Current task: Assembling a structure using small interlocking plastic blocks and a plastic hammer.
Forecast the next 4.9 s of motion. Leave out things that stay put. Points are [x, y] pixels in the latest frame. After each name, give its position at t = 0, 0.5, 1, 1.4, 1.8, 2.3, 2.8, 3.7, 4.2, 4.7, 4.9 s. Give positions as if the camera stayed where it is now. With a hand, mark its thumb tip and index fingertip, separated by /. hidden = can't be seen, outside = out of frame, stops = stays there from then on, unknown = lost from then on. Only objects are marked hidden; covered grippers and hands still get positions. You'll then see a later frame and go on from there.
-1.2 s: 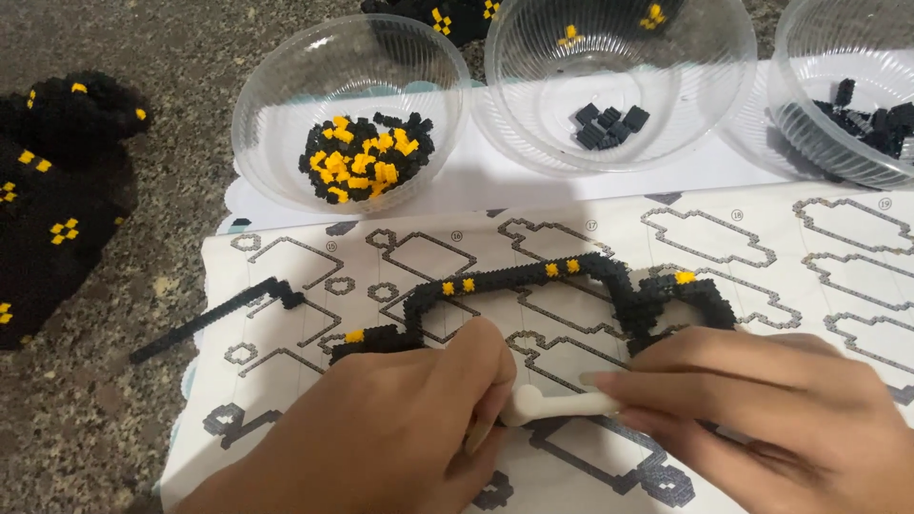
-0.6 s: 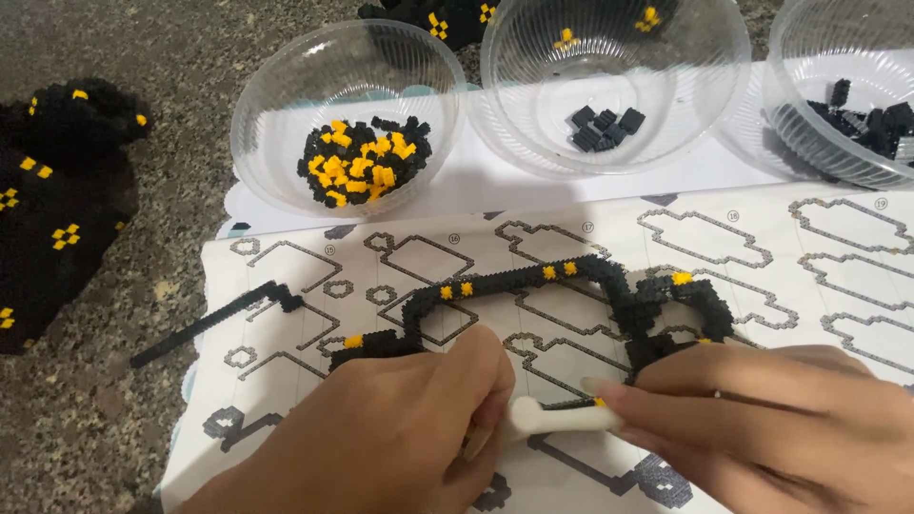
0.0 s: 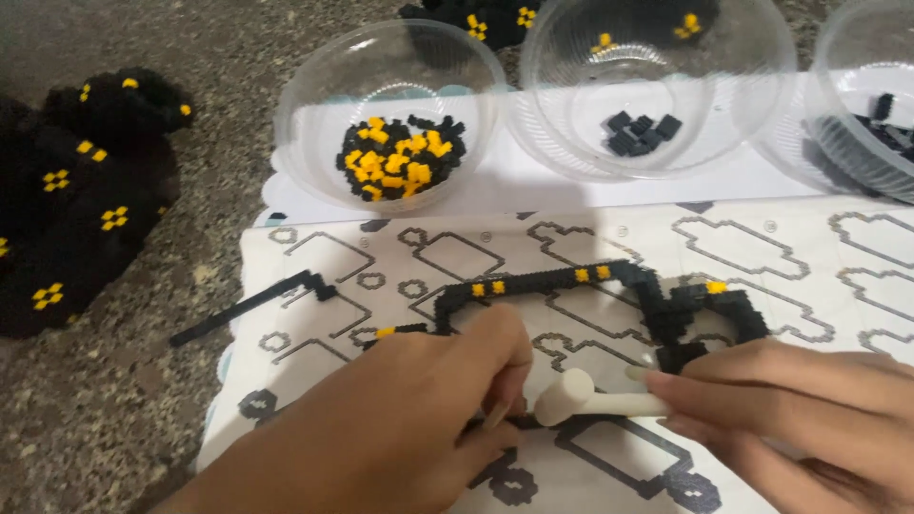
small white plastic hammer: [597, 403] [615, 399] [621, 401] [624, 432] [596, 421] [598, 419] [595, 420] [616, 403] [591, 419] [819, 187] [892, 151]
black and yellow block frame: [574, 336] [541, 346] [546, 346] [551, 348] [557, 345] [559, 344] [559, 344] [561, 346] [553, 350] [606, 355] [645, 351]
thin pale stick tool: [496, 415] hidden hidden hidden hidden hidden hidden hidden hidden hidden [491, 325]
left hand: [500, 439]/[498, 398] [509, 399]/[500, 389] [507, 405]/[510, 390] [491, 418]/[504, 399] [504, 414]/[502, 398] [506, 418]/[503, 401] [500, 414]/[500, 405] [496, 420]/[502, 404] [494, 438]/[497, 406] [518, 412]/[481, 336] [514, 376]/[480, 309]
right hand: [663, 422]/[638, 381] [710, 420]/[660, 375] [705, 425]/[669, 378] [698, 448]/[671, 401] [675, 452]/[640, 396] [667, 450]/[626, 399] [668, 447]/[623, 403] [711, 429]/[657, 383] [676, 457]/[625, 411] [866, 258]/[851, 216] outside/[910, 197]

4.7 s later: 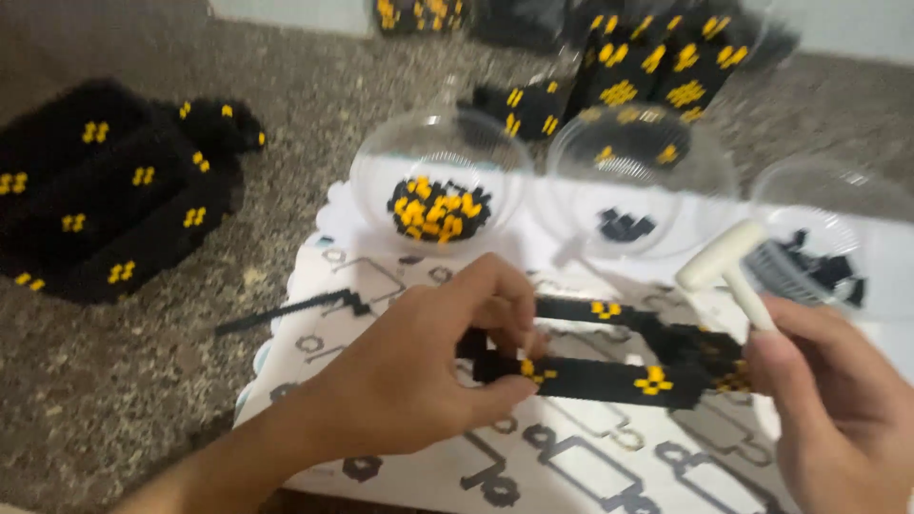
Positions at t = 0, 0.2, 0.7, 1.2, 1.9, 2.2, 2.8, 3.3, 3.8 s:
small white plastic hammer: [738, 280] [778, 264] [789, 265] [820, 246] [658, 302] [628, 324] [624, 321] [611, 321] [589, 347]
black and yellow block frame: [600, 354] [624, 353] [632, 353] [635, 353] [624, 404] [608, 402] [593, 398] [595, 409] [591, 416]
thin pale stick tool: hidden [529, 327] [543, 338] [553, 360] hidden hidden [517, 313] [524, 323] [514, 332]
left hand: [537, 390]/[522, 333] [538, 363]/[525, 315] [547, 395]/[530, 333] [540, 404]/[546, 353] [582, 492]/[575, 448] [510, 333]/[513, 311] [499, 358]/[518, 309] [495, 374]/[519, 324] [487, 373]/[508, 326]
right hand: [764, 330]/[757, 302] [790, 318]/[789, 294] [803, 318]/[795, 299] [831, 300]/[814, 277] [695, 340]/[680, 323] [675, 361]/[653, 336] [678, 356]/[646, 318] [664, 357]/[643, 330] [649, 391]/[618, 346]

